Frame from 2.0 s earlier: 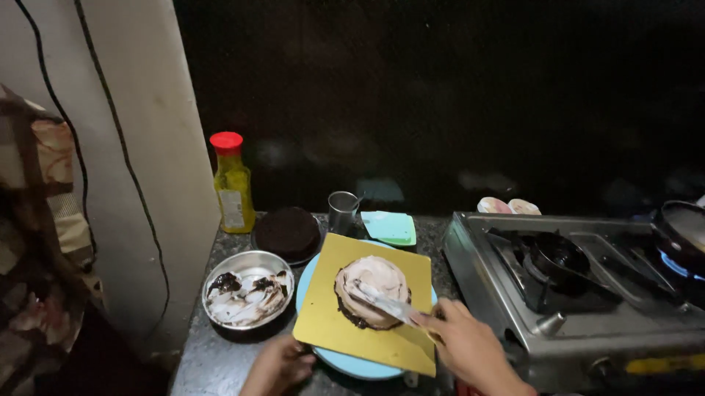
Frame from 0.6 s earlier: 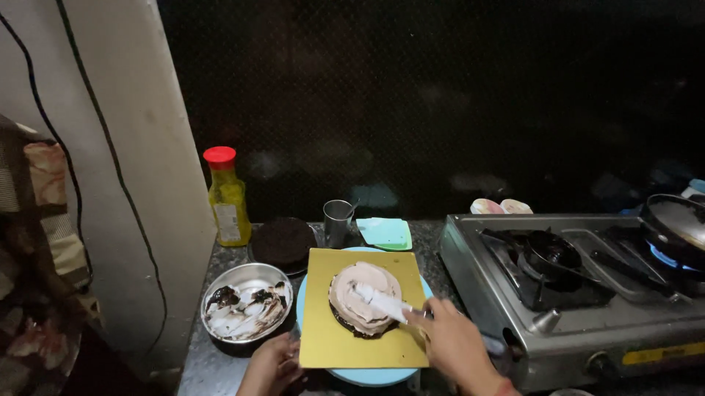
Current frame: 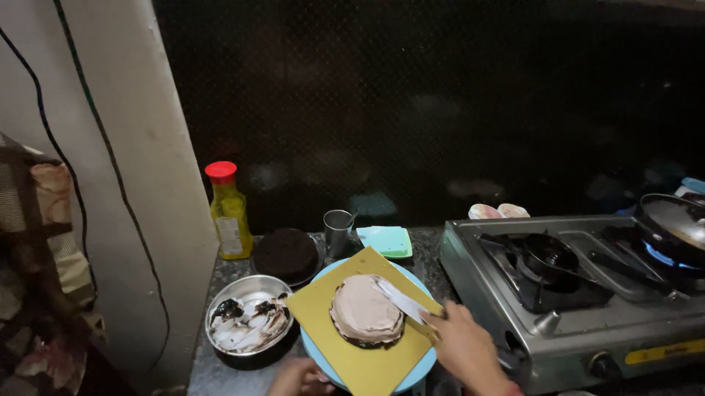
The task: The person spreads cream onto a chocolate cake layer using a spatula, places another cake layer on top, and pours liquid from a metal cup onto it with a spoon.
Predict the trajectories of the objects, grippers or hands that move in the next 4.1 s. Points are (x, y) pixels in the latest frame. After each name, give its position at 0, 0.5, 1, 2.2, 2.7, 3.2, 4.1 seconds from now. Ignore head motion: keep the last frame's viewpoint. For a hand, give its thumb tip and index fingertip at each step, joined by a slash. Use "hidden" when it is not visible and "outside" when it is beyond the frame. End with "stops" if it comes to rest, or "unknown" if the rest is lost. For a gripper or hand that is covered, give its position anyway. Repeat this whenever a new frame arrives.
metal icing spatula: (414, 309) (410, 306) (415, 311) (407, 332) (403, 323) (393, 320) (408, 293)
cream-frosted cake layer: (368, 310) (370, 310) hidden (383, 311) (379, 304) (377, 303) (372, 301)
right hand: (435, 341)/(418, 316) (423, 334)/(411, 310) (435, 338)/(420, 319) (437, 358)/(420, 336) (432, 346)/(412, 325) (424, 343)/(403, 322) (423, 313)/(414, 300)

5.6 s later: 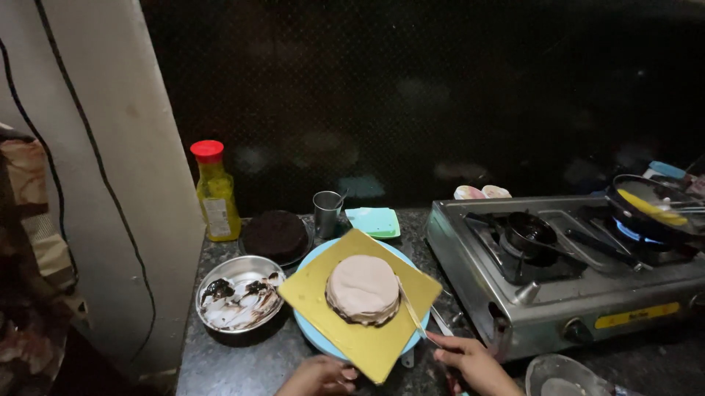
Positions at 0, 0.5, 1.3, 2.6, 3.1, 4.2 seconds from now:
metal icing spatula: (419, 326) (422, 323) (386, 315) (381, 303) (400, 274) (386, 288)
left hand: (335, 371)/(341, 362) (349, 378)/(354, 367) (308, 326)/(318, 324) (309, 326)/(314, 330) (310, 324)/(317, 327) (299, 316)/(309, 325)
right hand: (438, 354)/(427, 338) (440, 360)/(431, 340) (419, 340)/(407, 323) (411, 318)/(395, 301) (417, 300)/(408, 288) (413, 306)/(397, 293)

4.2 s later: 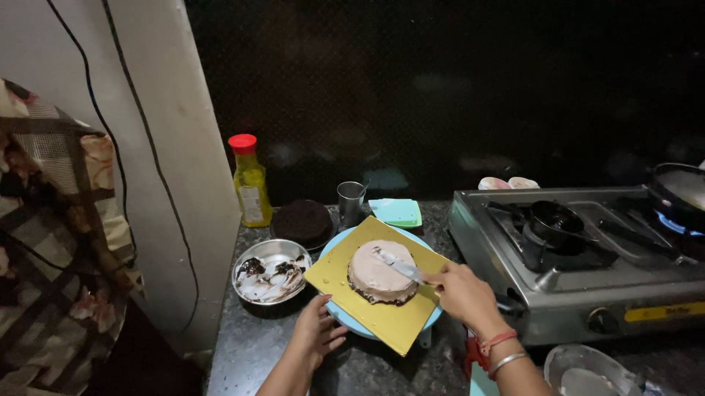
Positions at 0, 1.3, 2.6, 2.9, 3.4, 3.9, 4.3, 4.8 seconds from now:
metal icing spatula: (410, 272) (415, 260) (400, 265) (305, 316) (294, 322) (284, 316) hidden hidden
left hand: (326, 296)/(335, 306) (322, 292)/(330, 305) (302, 298)/(312, 302) (239, 303)/(254, 300) (219, 304)/(235, 300) (244, 249)/(260, 248) (278, 204)/(277, 212) (287, 216)/(287, 222)
right hand: (436, 290)/(421, 278) (437, 277)/(424, 267) (423, 303)/(411, 289) (331, 341)/(321, 338) (313, 347)/(308, 341) (314, 306)/(317, 293) (318, 220)/(323, 221) (313, 221)/(324, 222)

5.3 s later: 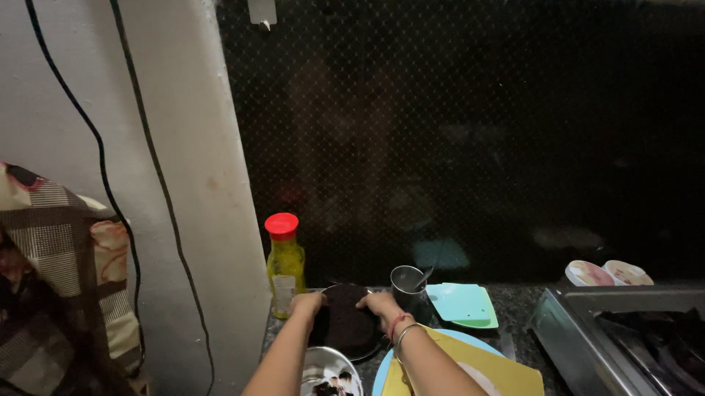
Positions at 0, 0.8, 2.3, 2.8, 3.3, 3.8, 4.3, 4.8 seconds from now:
light blue cake turntable: (446, 379) (446, 379) (446, 379) outside stops
square gold cake board: (468, 376) (468, 376) (468, 376) outside outside outside stops
cream-frosted cake layer: (474, 385) (474, 385) hidden hidden outside outside stops
plain chocolate cake layer: (345, 312) (402, 321) (446, 394) outside outside outside (460, 395) (462, 395)
left hand: (324, 300)/(315, 303) (366, 296)/(357, 299) outside/(404, 358) outside/(402, 356) outside/(380, 366) (397, 387)/(359, 381) (400, 389)/(355, 375) (383, 371)/(360, 359)
right hand: (357, 303)/(360, 302) (427, 304)/(431, 305) (483, 369)/(480, 357) outside/(513, 372) (514, 390)/(521, 360) outside/(527, 381) (552, 392)/(525, 379) (567, 392)/(533, 373)

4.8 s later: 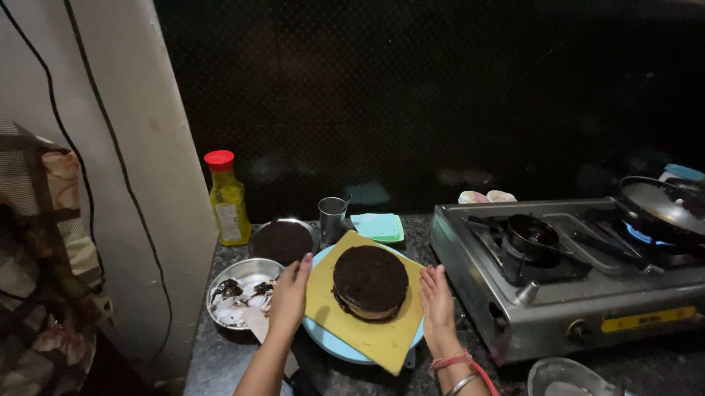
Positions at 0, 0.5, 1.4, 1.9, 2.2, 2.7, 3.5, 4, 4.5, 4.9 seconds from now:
left hand: (308, 261)/(297, 266) (307, 269)/(319, 267) (337, 243)/(337, 232) (317, 243)/(313, 238) (326, 257)/(296, 260) (274, 254)/(276, 259) (297, 252)/(300, 254) (328, 238)/(338, 233) (336, 223)/(353, 222) (301, 209)/(341, 202)
right hand: (443, 269)/(428, 268) (443, 271)/(423, 270) (407, 256)/(411, 245) (437, 267)/(425, 263) (428, 264)/(425, 259) (445, 264)/(426, 264) (431, 251)/(414, 250) (416, 254)/(397, 250) (407, 249)/(391, 247) (365, 239)/(362, 238)

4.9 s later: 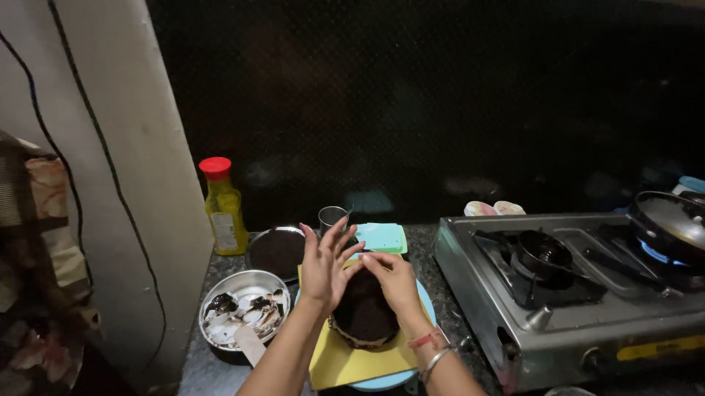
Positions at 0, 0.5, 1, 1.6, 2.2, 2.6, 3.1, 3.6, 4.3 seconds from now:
metal cup: (332, 221) (332, 221) (332, 221) (333, 225) (314, 215) (320, 248) (357, 273) (354, 280) (335, 276)
metal spoon: (347, 217) (347, 217) (347, 217) (352, 216) (330, 197) (349, 240) (378, 269) (379, 274) (380, 267)
left hand: (301, 228)/(344, 219) (241, 234)/(261, 216) (183, 301)/(204, 306) (213, 272)/(223, 278) (267, 259)/(249, 247) (330, 274)/(309, 237) (364, 305)/(347, 262) (353, 315)/(340, 261) (341, 308)/(319, 260)
right hand: (368, 258)/(365, 257) (324, 264)/(327, 273) (265, 285)/(272, 282) (327, 230)/(331, 231) (318, 215)/(323, 217) (331, 261)/(329, 253) (377, 274)/(373, 272) (384, 266)/(374, 274) (413, 252)/(402, 255)

